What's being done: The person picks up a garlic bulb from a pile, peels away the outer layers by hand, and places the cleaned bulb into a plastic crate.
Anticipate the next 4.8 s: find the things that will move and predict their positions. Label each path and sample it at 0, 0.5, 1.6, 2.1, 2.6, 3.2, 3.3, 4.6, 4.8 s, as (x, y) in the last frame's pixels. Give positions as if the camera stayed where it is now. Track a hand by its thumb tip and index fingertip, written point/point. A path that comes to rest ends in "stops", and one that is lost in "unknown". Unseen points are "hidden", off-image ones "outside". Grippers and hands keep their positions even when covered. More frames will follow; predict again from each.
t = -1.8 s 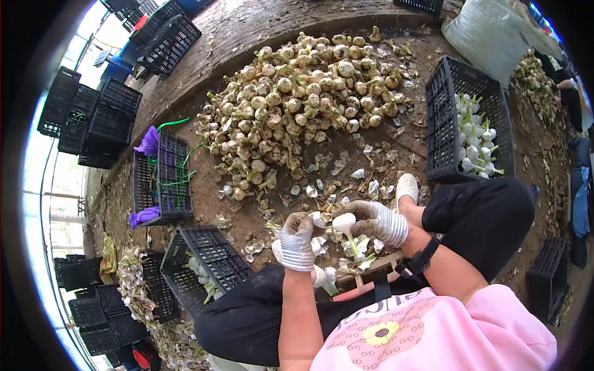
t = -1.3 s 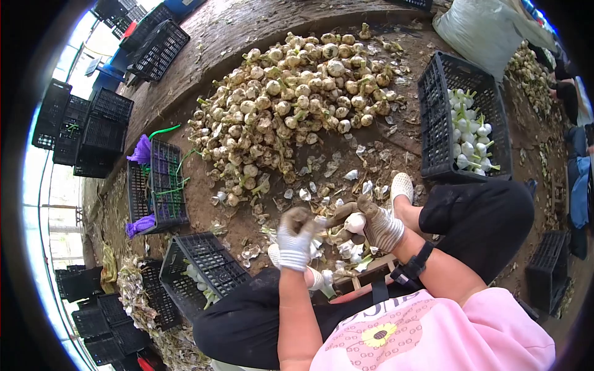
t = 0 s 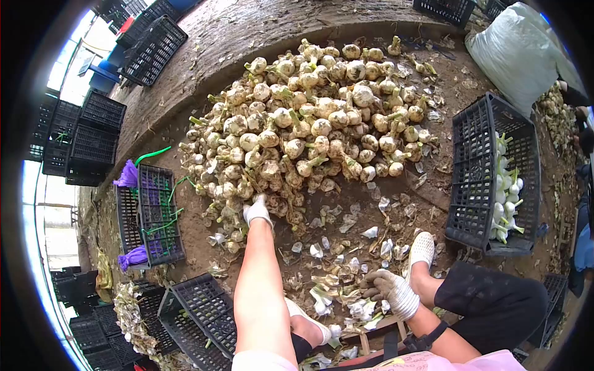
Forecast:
garlic bulb: hidden (350, 311) (353, 343) (354, 335) (370, 350) (359, 346) (361, 337) hidden hidden
left hand: (264, 195)/(250, 202) (358, 319)/(341, 310) (339, 346)/(348, 325) (345, 331)/(338, 318) outside/(351, 341) (337, 337)/(337, 334) (341, 340)/(341, 338) (294, 265)/(291, 265) (274, 219)/(276, 226)
right hand: (376, 280)/(367, 279) (370, 304)/(361, 295) (366, 339)/(361, 330) (368, 327)/(363, 320) (375, 349)/(366, 320) (372, 360)/(359, 335) (373, 341)/(357, 318) (370, 315)/(354, 311) (372, 291)/(359, 291)

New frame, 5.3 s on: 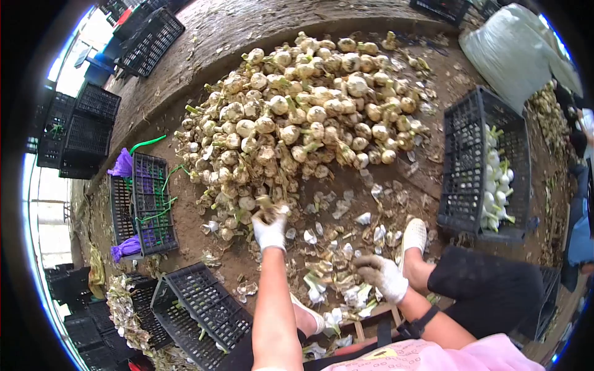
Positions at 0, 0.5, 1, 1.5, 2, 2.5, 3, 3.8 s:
garlic bulb: (270, 212) (351, 313) (355, 323) (350, 316) (386, 256) (339, 314) (361, 313) (354, 324)
left hand: (281, 207)/(267, 209) (359, 322)/(344, 308) (358, 329)/(362, 325) (365, 326)/(346, 301) (361, 325)/(337, 305) (308, 303)/(322, 294) (344, 349)/(340, 301) (295, 324)/(297, 317)
right hand: (360, 271)/(355, 266) (369, 299)/(362, 294) (367, 309)/(359, 299) (364, 316)/(361, 305) (399, 270)/(393, 260) (366, 311)/(361, 306) (363, 323)/(358, 291) (365, 332)/(351, 310)

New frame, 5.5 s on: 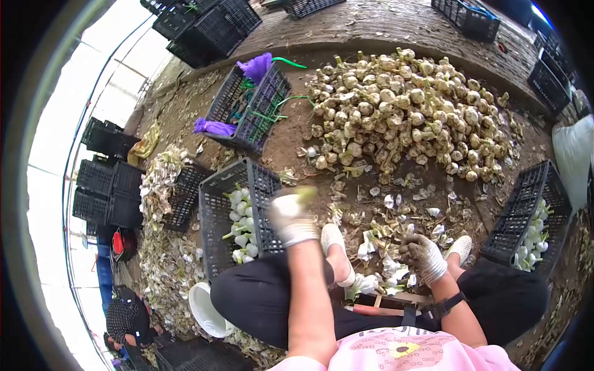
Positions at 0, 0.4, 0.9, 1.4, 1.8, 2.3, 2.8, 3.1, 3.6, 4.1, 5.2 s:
garlic bulb: hidden (330, 155) (376, 178) (415, 240) (417, 252) (412, 251) (400, 249) (406, 246) (407, 234) (419, 250) (431, 250)
left hand: (269, 210)/(279, 199) (336, 158)/(324, 158) (379, 180)/(367, 178) (423, 249)/(413, 219) (426, 267)/(422, 233) (418, 266)/(418, 233) (391, 226)/(407, 233) (413, 242)/(409, 232) (378, 239)/(397, 216) (405, 234)/(405, 234) (388, 235)/(384, 223)
right hand: (407, 244)/(404, 239) (411, 236)/(407, 233) (413, 234)/(414, 226) (427, 239)/(425, 232) (427, 240)/(423, 237) (420, 243)/(417, 240) (423, 248)/(421, 239) (413, 253)/(411, 247) (425, 254)/(424, 232) (422, 259)/(417, 241) (437, 265)/(421, 236)

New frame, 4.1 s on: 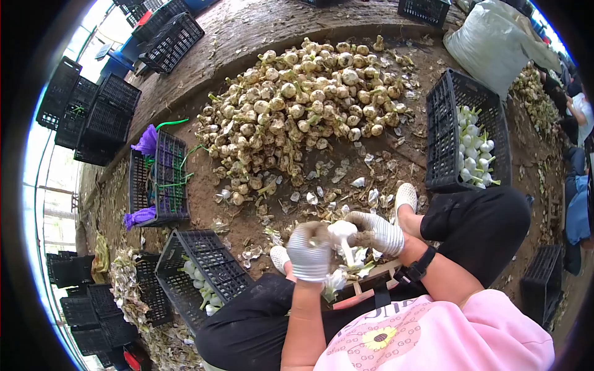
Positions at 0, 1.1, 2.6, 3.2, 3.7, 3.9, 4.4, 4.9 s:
garlic bulb: hidden hidden hidden (306, 187) (345, 221) (350, 225) (343, 229) (340, 231)
left hand: (319, 226)/(318, 226) (303, 236)/(294, 227) (259, 179)/(249, 186) (299, 189)/(300, 173) (352, 237)/(329, 207) (363, 238)/(340, 210) (350, 237)/(341, 213) (349, 237)/(339, 217)
right hand: (347, 240)/(338, 225) (359, 240)/(336, 220) (349, 212)/(345, 210) (356, 197)/(349, 198) (359, 208)/(354, 203) (360, 213)/(355, 206) (351, 216)/(347, 212) (351, 221)/(346, 216)

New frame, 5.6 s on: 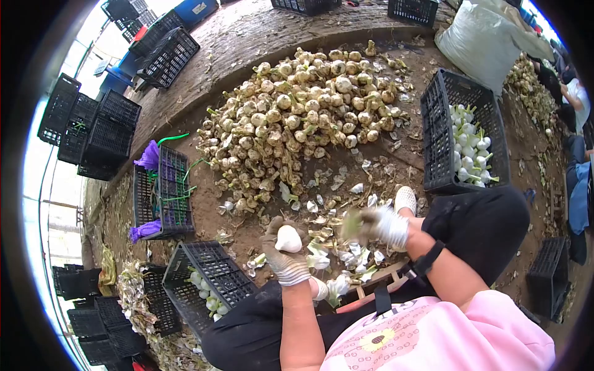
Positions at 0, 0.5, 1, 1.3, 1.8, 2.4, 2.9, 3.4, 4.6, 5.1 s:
garlic bulb: (288, 239) (346, 225) (346, 236) (350, 227) (355, 223) (355, 220) (494, 136) hidden hidden hidden
garlic bulb: hidden hidden hidden hidden hidden hidden hidden (273, 128) (375, 215) (354, 234)
left hand: (264, 234)/(282, 219) (334, 236)/(328, 228) (316, 234)/(317, 231) (305, 234)/(304, 231) (341, 229)/(339, 224) (339, 228)/(331, 219) (312, 211)/(306, 209) (280, 138)/(279, 125) (363, 254)/(338, 231) (366, 250)/(343, 224)
right hand: (360, 234)/(355, 218) (347, 236)/(345, 221) (353, 243)/(340, 226) (356, 234)/(341, 219) (353, 234)/(348, 215) (366, 223)/(347, 219) (394, 180)/(375, 179) (356, 207)/(350, 205) (388, 209)/(361, 204) (371, 214)/(343, 217)

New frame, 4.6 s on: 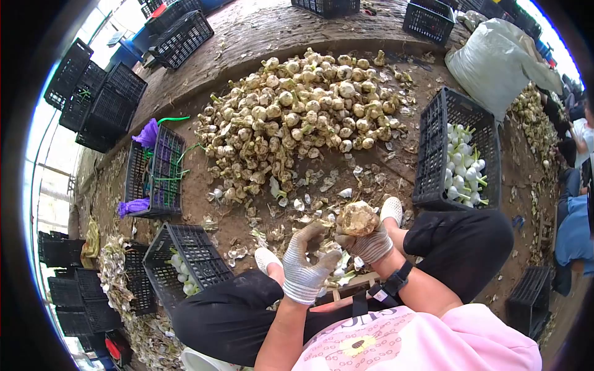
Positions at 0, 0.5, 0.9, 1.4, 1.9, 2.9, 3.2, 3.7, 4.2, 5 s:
garlic bulb: (357, 219) (334, 233) (319, 232) (322, 235) (319, 235) (319, 240) (322, 241) (322, 240) (313, 239) (313, 241)
left hand: (340, 254)/(318, 228) (344, 251)/(324, 222) (336, 245)/(308, 218) (318, 234)/(314, 221) (311, 231)/(308, 220) (335, 251)/(312, 228) (335, 252)/(315, 230) (339, 251)/(315, 229) (325, 244)/(306, 228) (318, 235)/(315, 229)
right hand: (371, 214)/(345, 206) (353, 216)/(325, 217) (332, 217)/(327, 217) (336, 224)/(329, 218) (330, 222)/(322, 219) (330, 226)/(326, 226) (329, 226)/(327, 226) (328, 228)/(327, 225) (325, 236)/(324, 230) (323, 242)/(319, 240)

